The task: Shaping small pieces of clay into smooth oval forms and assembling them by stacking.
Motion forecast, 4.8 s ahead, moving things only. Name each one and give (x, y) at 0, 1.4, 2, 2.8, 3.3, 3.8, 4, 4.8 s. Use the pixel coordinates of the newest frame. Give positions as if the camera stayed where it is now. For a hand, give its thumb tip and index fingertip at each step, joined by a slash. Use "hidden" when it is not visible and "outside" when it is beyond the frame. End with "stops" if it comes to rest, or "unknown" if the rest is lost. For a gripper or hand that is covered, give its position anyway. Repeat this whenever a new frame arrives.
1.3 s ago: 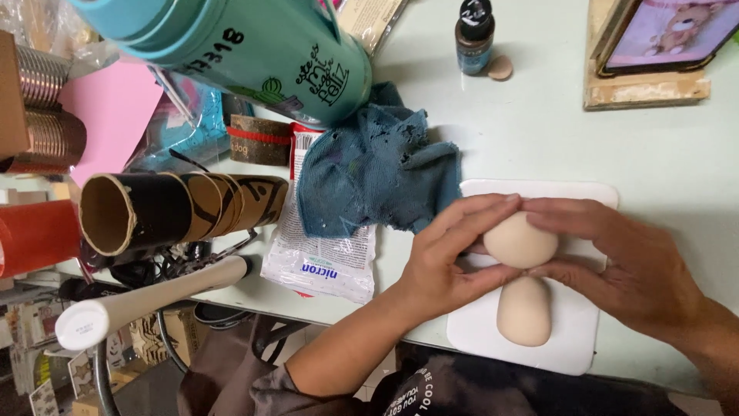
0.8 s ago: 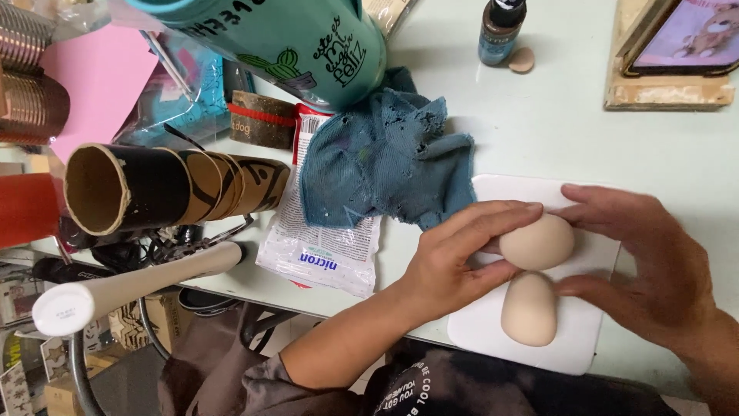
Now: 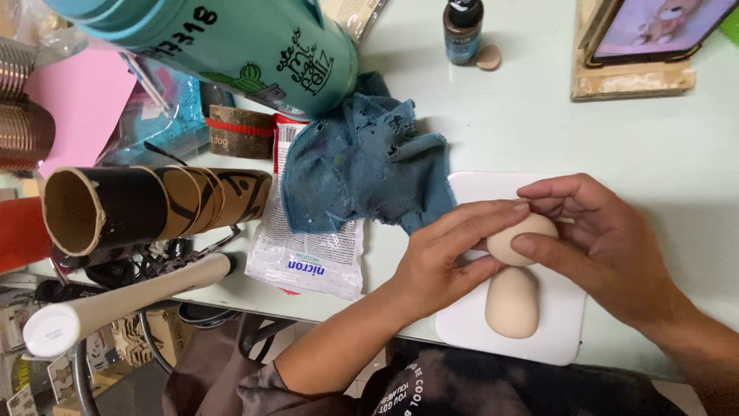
rounded beige clay oval: (520, 238) (512, 232) (514, 233) (514, 232) stops
left hand: (509, 260)/(515, 211) (509, 264)/(504, 198) (510, 266)/(506, 202) (507, 268)/(503, 196) (505, 266)/(503, 191) (497, 252)/(498, 197) stops
right hand: (523, 244)/(525, 200) (549, 243)/(529, 205) (546, 254)/(533, 209) (528, 270)/(533, 204) (534, 256)/(541, 197) (545, 247)/(540, 201) (542, 246)/(539, 206) (538, 252)/(537, 213)

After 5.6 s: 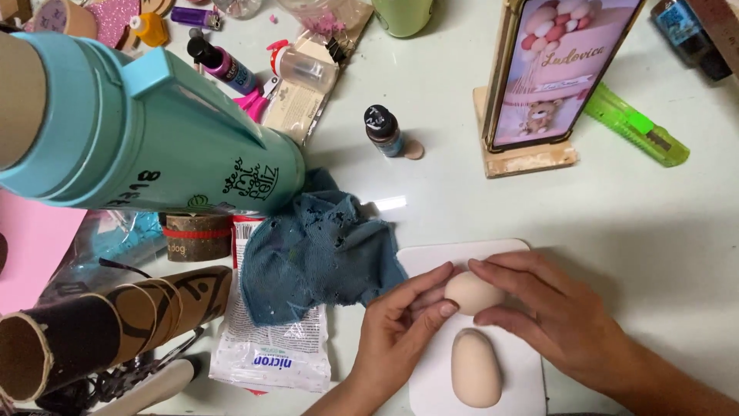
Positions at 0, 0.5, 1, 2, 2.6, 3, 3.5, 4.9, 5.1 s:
rounded beige clay oval: (473, 292) (477, 291) (477, 300) (482, 308) (486, 308) (481, 308) (481, 319) (475, 290) (475, 293)
left hand: (453, 311)/(450, 268) (452, 297)/(458, 263) (442, 293)/(462, 277) (447, 298)/(470, 277) (452, 303)/(472, 278) (455, 311)/(472, 277) (451, 326)/(471, 285) (469, 331)/(455, 273) (473, 334)/(449, 284)
right hand: (480, 321)/(476, 267) (474, 321)/(475, 263) (475, 328)/(476, 267) (474, 328)/(468, 279) (470, 326)/(463, 278) (473, 327)/(473, 276) (492, 332)/(509, 297) (480, 342)/(481, 259) (469, 317)/(481, 262)

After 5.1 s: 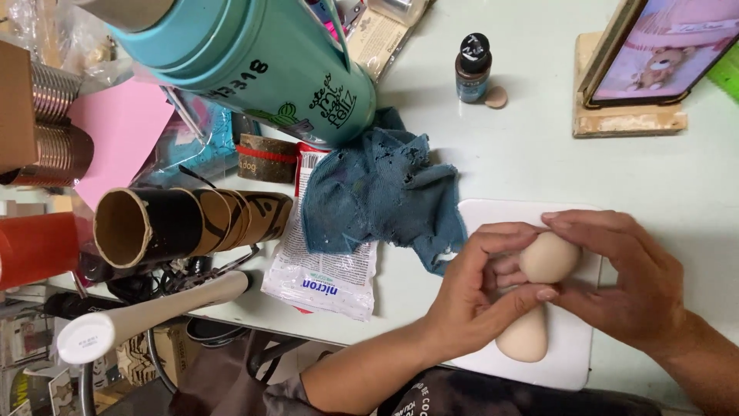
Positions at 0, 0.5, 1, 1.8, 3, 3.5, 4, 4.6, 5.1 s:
rounded beige clay oval: (550, 257) (547, 261) (550, 260) (562, 246) (556, 246) (537, 249) (538, 252) (536, 253) (538, 260)
left hand: (541, 296)/(525, 242) (521, 283)/(520, 236) (518, 281)/(518, 235) (523, 265)/(531, 242) (512, 248)/(526, 227) (508, 240)/(543, 234) (496, 238)/(552, 236) (498, 241)/(531, 225) (516, 272)/(539, 230)
right hand: (533, 282)/(561, 226) (551, 292)/(555, 229) (544, 293)/(557, 226) (540, 268)/(579, 215) (544, 264)/(580, 212) (527, 277)/(557, 222) (519, 285)/(564, 222) (527, 282)/(584, 232) (547, 283)/(565, 242)

